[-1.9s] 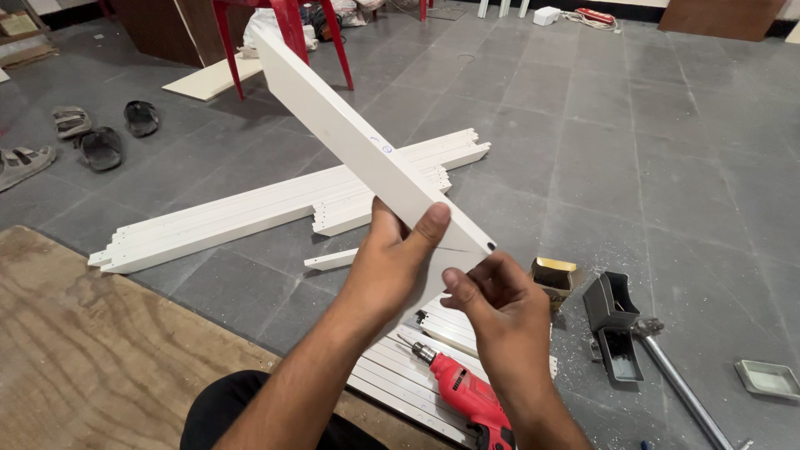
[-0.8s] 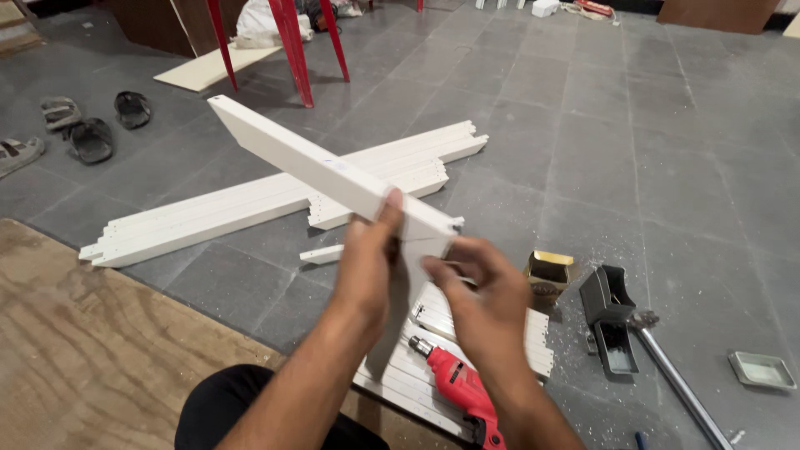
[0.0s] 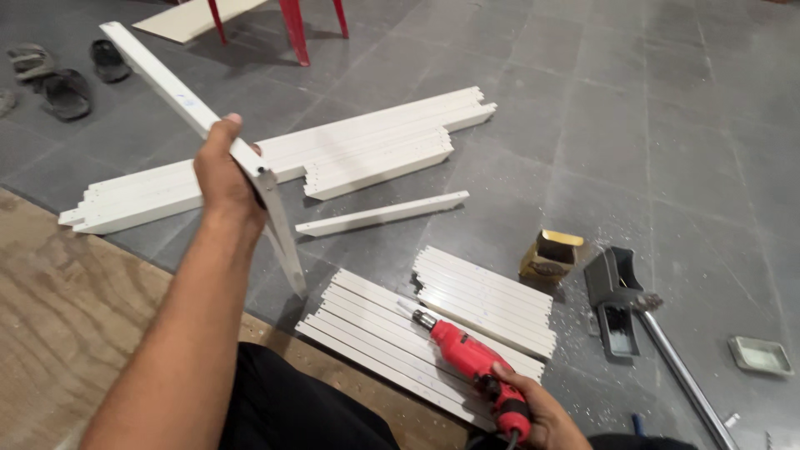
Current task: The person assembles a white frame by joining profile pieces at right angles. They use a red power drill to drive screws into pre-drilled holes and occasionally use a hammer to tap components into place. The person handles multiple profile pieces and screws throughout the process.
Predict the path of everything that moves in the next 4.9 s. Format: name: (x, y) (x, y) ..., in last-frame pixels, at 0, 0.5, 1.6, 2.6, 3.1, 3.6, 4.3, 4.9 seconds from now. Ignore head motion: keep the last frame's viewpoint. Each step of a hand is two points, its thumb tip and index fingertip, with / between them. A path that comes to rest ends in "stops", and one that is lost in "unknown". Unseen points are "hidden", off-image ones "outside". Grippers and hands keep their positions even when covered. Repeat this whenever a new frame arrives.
white L-shaped frame assembly: (196, 111) (241, 105) (235, 107) (218, 122) (225, 124) (235, 124) (285, 134) (271, 128)
red power drill: (475, 359) (453, 277) (406, 299) hidden hidden (389, 342) (484, 290) (465, 331)
left hand: (236, 116)/(244, 128) (275, 117)/(291, 137) (269, 116)/(290, 130) (255, 139)/(271, 155) (261, 138)/(279, 154) (267, 143)/(286, 159) (356, 177)/(314, 136) (334, 160)/(326, 141)
right hand: (498, 369)/(491, 377) (507, 316)/(466, 286) (429, 362)/(446, 289) unknown

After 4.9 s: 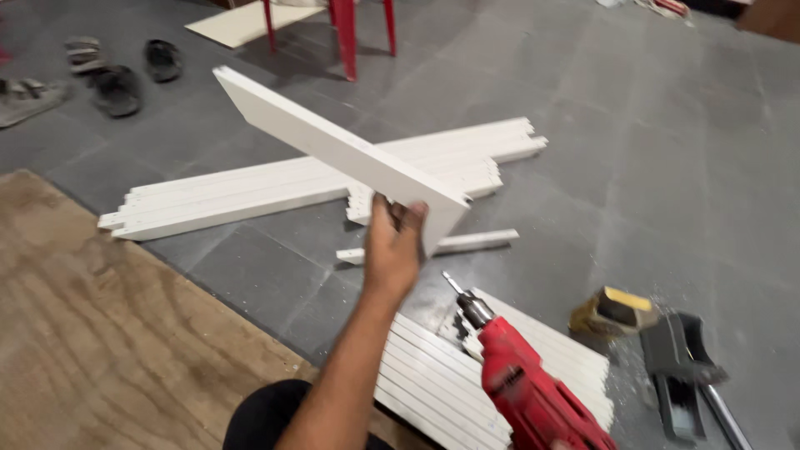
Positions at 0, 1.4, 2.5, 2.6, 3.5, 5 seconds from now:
white L-shaped frame assembly: (356, 160) (368, 166) (380, 163) (383, 164) (392, 167) (383, 153)
red power drill: (535, 394) (527, 419) (527, 419) (527, 419) (522, 409) outside
left hand: (423, 202)/(407, 176) (332, 204)/(332, 156) (372, 202)/(342, 137) (374, 203)/(343, 140) (391, 205)/(355, 152) (384, 193)/(351, 144)
right hand: (548, 401)/(524, 374) (700, 350)/(654, 319) (646, 392)/(636, 382) (636, 397)/(631, 386) (504, 420)/(525, 370) (635, 410)/(642, 397)

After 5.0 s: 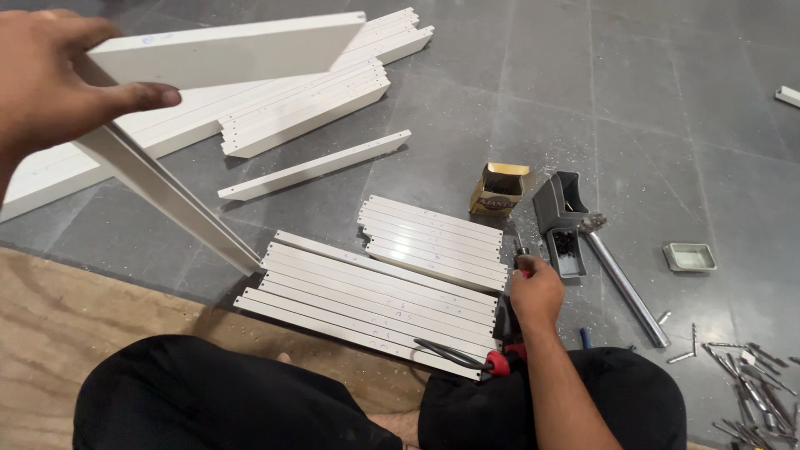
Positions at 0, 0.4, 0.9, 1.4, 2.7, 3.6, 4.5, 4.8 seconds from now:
white L-shaped frame assembly: (162, 60) (151, 67) (142, 52) (160, 72) (45, 94) (18, 67) (28, 153) (61, 170)
red power drill: (515, 335) (531, 318) stops
short white mitred profile: (318, 166) (318, 166) (318, 166) (303, 164) (285, 78) (139, 203) (191, 320) (188, 334)
left hand: (179, 109)/(119, 56) (169, 116)/(95, 59) (166, 97)/(100, 34) (153, 109)/(106, 46) (2, 124)/(18, 69) outside outside outside/(9, 132)
right hand: (517, 272)/(522, 260) (504, 271)/(509, 261) (437, 245)/(438, 235) (317, 189)/(307, 173) (314, 110)/(316, 80) (180, 187)/(188, 157) (231, 259)/(241, 212) (217, 251)/(237, 224)

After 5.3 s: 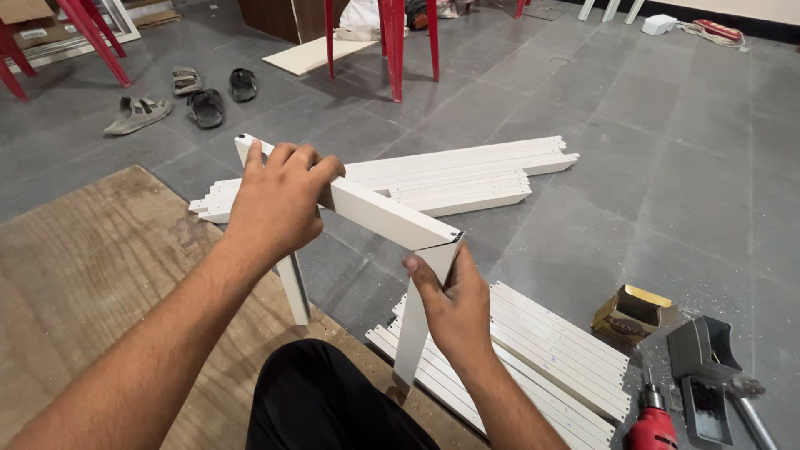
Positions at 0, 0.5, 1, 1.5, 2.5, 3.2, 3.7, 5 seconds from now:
white L-shaped frame assembly: (340, 196) (277, 208) (285, 196) (271, 187) (283, 191) (368, 230) (283, 178) (284, 176)
short white mitred profile: (415, 315) (420, 315) (419, 322) (438, 319) (418, 319) (425, 305) (412, 295) (419, 302)
left hand: (305, 206)/(333, 170) (416, 267)/(425, 221) (410, 269)/(396, 247) (407, 261)/(395, 237) (417, 262)/(410, 230) (390, 268)/(399, 242) (395, 267)/(395, 239) (405, 274)/(407, 236)
right hand: (409, 258)/(422, 251) (420, 265)/(420, 245) (422, 275)/(424, 255) (447, 276)/(447, 252) (411, 270)/(419, 244) (648, 313)/(661, 316) (615, 302)/(635, 315) (604, 271)/(601, 262)

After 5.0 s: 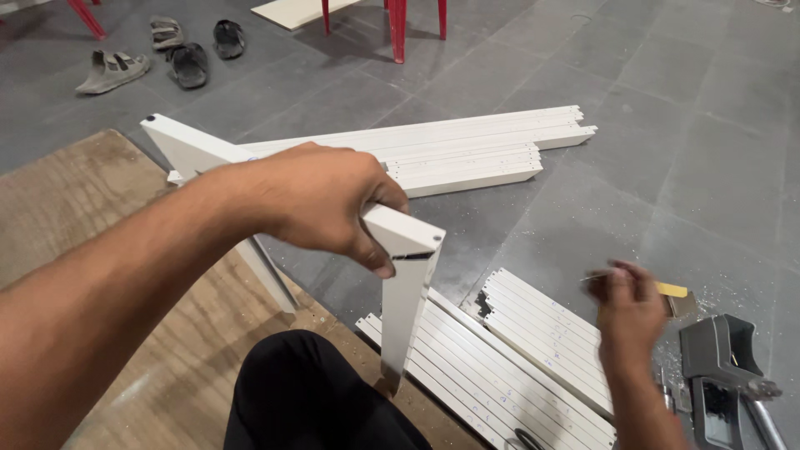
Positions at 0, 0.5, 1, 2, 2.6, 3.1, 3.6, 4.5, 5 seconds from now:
white L-shaped frame assembly: (240, 159) (237, 156) (236, 162) (243, 165) (226, 136) (226, 163) (236, 165) stops
long silver screw: (600, 276) (427, 280) (434, 289) hidden hidden hidden (464, 327) (469, 278) (450, 271)
left hand: (386, 283)/(393, 233) (384, 274)/(387, 228) (387, 278)/(382, 231) (381, 287)/(385, 237) (371, 263)/(384, 210) (370, 274)/(384, 231) (383, 287)/(386, 232) (388, 286)/(389, 236) (392, 287)/(394, 234)
right hand: (614, 272)/(612, 261) (405, 296)/(421, 267) (409, 296)/(419, 270) (458, 332)/(463, 295) (436, 431)/(442, 427) (424, 412)/(427, 410) (456, 332)/(458, 313) (495, 302)/(483, 272) (452, 290)/(446, 261)

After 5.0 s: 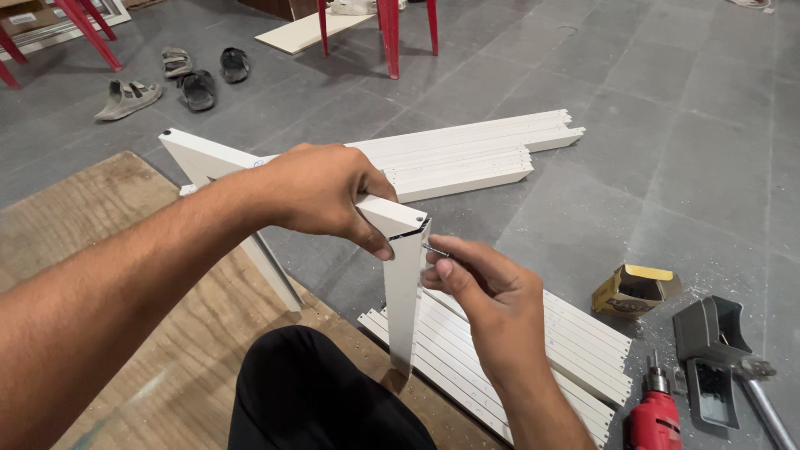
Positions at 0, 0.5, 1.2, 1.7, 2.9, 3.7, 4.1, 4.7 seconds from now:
white L-shaped frame assembly: (250, 164) (253, 160) (241, 153) (241, 150) (221, 143) (214, 138) (224, 143) (267, 173)
long silver screw: (438, 251) (439, 254) (433, 253) (421, 252) (417, 250) (405, 253) (407, 248) (462, 254)
left hand: (386, 267)/(387, 222) (379, 260)/(383, 224) (374, 253)/(381, 223) (369, 249)/(382, 224) (357, 246)/(368, 221) (355, 248)/(369, 221) (360, 250)/(374, 221) (409, 263)/(397, 236)
right hand: (439, 267)/(434, 244) (442, 267)/(437, 248) (434, 267)/(432, 248) (429, 268)/(428, 246) (424, 261)/(421, 244) (414, 265)/(412, 246) (415, 262)/(414, 243) (467, 265)/(471, 243)

